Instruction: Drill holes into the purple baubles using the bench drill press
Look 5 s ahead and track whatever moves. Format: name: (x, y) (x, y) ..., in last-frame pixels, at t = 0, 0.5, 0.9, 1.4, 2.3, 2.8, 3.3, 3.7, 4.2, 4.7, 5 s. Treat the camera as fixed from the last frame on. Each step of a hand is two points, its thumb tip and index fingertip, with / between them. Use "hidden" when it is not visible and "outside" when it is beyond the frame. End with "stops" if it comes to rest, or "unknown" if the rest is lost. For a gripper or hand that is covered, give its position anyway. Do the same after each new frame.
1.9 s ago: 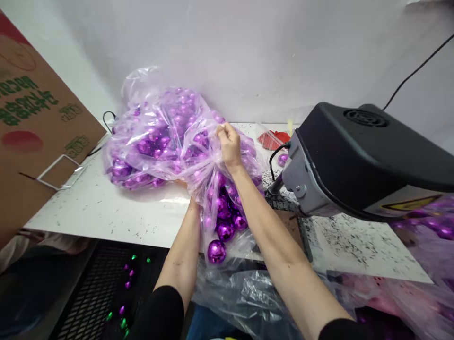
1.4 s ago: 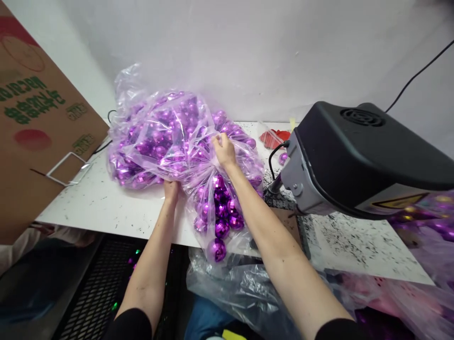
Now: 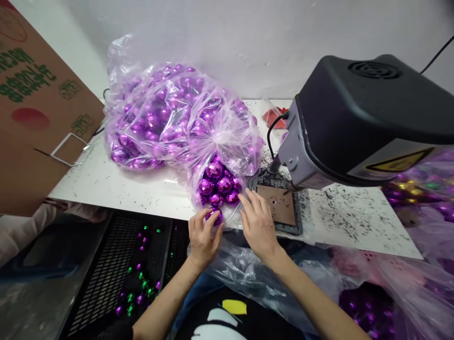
purple faceted bauble: (215, 217) (267, 216) (277, 214) (237, 282) (277, 211) (280, 198) (283, 197) (283, 189) (289, 199) stops
clear plastic bag: (266, 274) (266, 274) (266, 274) (271, 280) (278, 290) (278, 279) stops
left hand: (220, 222)/(218, 208) (247, 207)/(253, 199) (257, 205)/(263, 202) (238, 271)/(241, 271) (264, 201)/(267, 196) (277, 202)/(272, 189) (282, 206)/(278, 190) (276, 195)/(271, 186) (282, 206)/(277, 191) (284, 207)/(280, 193) (284, 208)/(280, 192)
right hand: (243, 209)/(237, 194) (280, 228)/(269, 215) (271, 273)/(265, 255) (305, 295)/(292, 281) (325, 247)/(307, 240) (327, 220)/(309, 215) (322, 224)/(306, 217) (322, 224)/(306, 219) (324, 227)/(307, 220) outside/(452, 115) (434, 102)/(399, 135)

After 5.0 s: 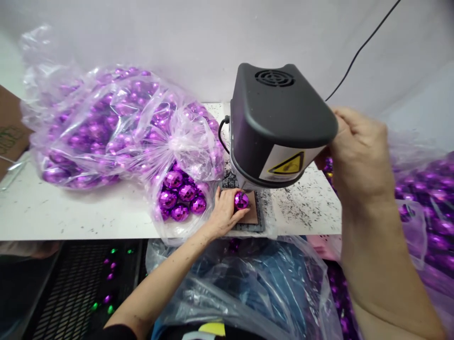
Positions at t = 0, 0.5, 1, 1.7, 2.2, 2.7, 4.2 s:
purple faceted bauble: (241, 201) (242, 202) (241, 202) (241, 201) (241, 202) (242, 247) hidden
red-handled drill press lever: (335, 135) (318, 192) (317, 216) (310, 217) (318, 218) (350, 139) (338, 130)
left hand: (247, 209)/(243, 194) (248, 210)/(243, 193) (247, 209)/(243, 195) (247, 209)/(242, 192) (247, 209)/(242, 193) (245, 251)/(245, 218) (243, 208)/(239, 194)
right hand: (320, 111)/(310, 137) (316, 185)/(304, 185) (296, 197)/(292, 192) (290, 204)/(290, 197) (295, 193)/(293, 189) (326, 111)/(320, 138) (316, 107)/(314, 129)

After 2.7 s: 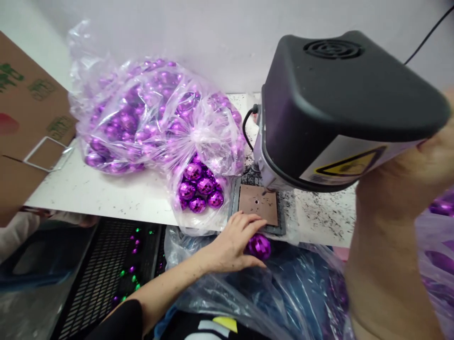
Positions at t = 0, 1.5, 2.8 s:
red-handled drill press lever: (436, 132) (407, 120) (367, 230)
left hand: (261, 252)/(264, 218) (261, 207)/(258, 192) (264, 206)/(260, 191)
right hand: (405, 91)/(382, 130) (387, 87)/(374, 119) (335, 203)/(335, 207)

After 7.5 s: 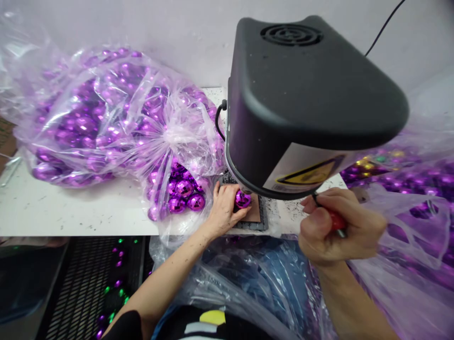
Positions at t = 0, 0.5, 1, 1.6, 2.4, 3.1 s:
purple faceted bauble: (243, 198) (243, 198) (241, 199) (240, 243) hidden hidden
purple faceted bauble: hidden hidden hidden (184, 190) (182, 187) (229, 197)
red-handled drill press lever: (336, 221) (311, 218) (295, 217) (385, 153) (387, 146) (393, 126)
left hand: (246, 206)/(244, 190) (246, 205)/(244, 189) (248, 205)/(244, 189) (248, 253)/(244, 222) (186, 191)/(184, 176) (230, 194)/(230, 181)

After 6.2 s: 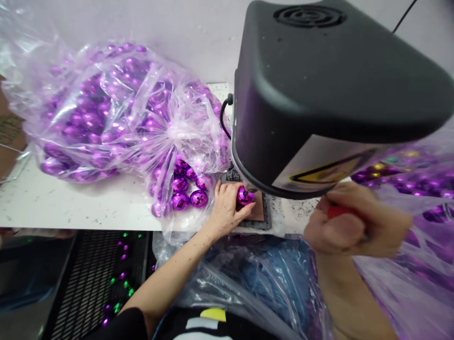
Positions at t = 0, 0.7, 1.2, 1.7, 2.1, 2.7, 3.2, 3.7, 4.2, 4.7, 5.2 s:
purple faceted bauble: (245, 196) (238, 273) hidden hidden hidden hidden hidden hidden hidden hidden hidden
purple faceted bauble: (199, 198) (197, 201) (203, 196) (235, 193) (235, 193) (244, 197) (246, 196) (246, 197) (246, 197) (246, 197) (235, 258)
red-handled drill press lever: (342, 213) (387, 153) (421, 118) (416, 115) (412, 113) (411, 114) (350, 216) (334, 220) (325, 220) (366, 192) (374, 164)
left hand: (250, 202)/(246, 188) (202, 208)/(207, 197) (196, 188)/(204, 179) (242, 197)/(237, 185) (236, 190)/(234, 185) (251, 205)/(245, 188) (250, 203)/(246, 186) (251, 203)/(247, 187) (252, 203)/(247, 188) (252, 203)/(247, 187) (211, 203)/(218, 192)
right hand: (338, 202)/(318, 186) (434, 122)/(352, 122) (423, 80)/(355, 122) unknown

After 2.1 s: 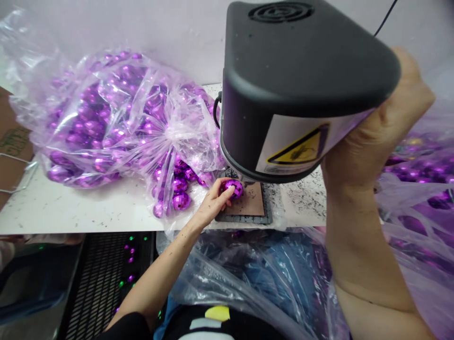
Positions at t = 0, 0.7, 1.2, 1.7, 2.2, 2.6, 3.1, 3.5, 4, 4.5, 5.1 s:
purple faceted bauble: (234, 190) (244, 193) (245, 192) (246, 193) (246, 193) (245, 192) (237, 253) hidden hidden hidden hidden
purple faceted bauble: hidden hidden hidden hidden hidden hidden hidden (203, 183) (225, 202) (230, 196) (245, 194)
red-handled drill press lever: (387, 94) (386, 96) (340, 201) (327, 207) (319, 208) (354, 176) (357, 147) (359, 141) (377, 94) (377, 92) (375, 89)
left hand: (234, 187)/(233, 182) (251, 200)/(244, 184) (249, 199)/(245, 183) (250, 199)/(246, 183) (251, 198)/(246, 184) (252, 199)/(246, 183) (211, 200)/(217, 190) (206, 187)/(210, 171) (223, 197)/(230, 188) (237, 197)/(233, 186) (252, 202)/(245, 184)
right hand: (370, 67)/(330, 99) (368, 57)/(339, 105) (316, 191)/(315, 184) (305, 196)/(298, 196) (306, 199)/(297, 195) (366, 175)/(324, 160) (402, 128)/(338, 140) (400, 120)/(335, 137) (390, 42)/(337, 104) (404, 38)/(355, 104) (400, 38)/(358, 105)

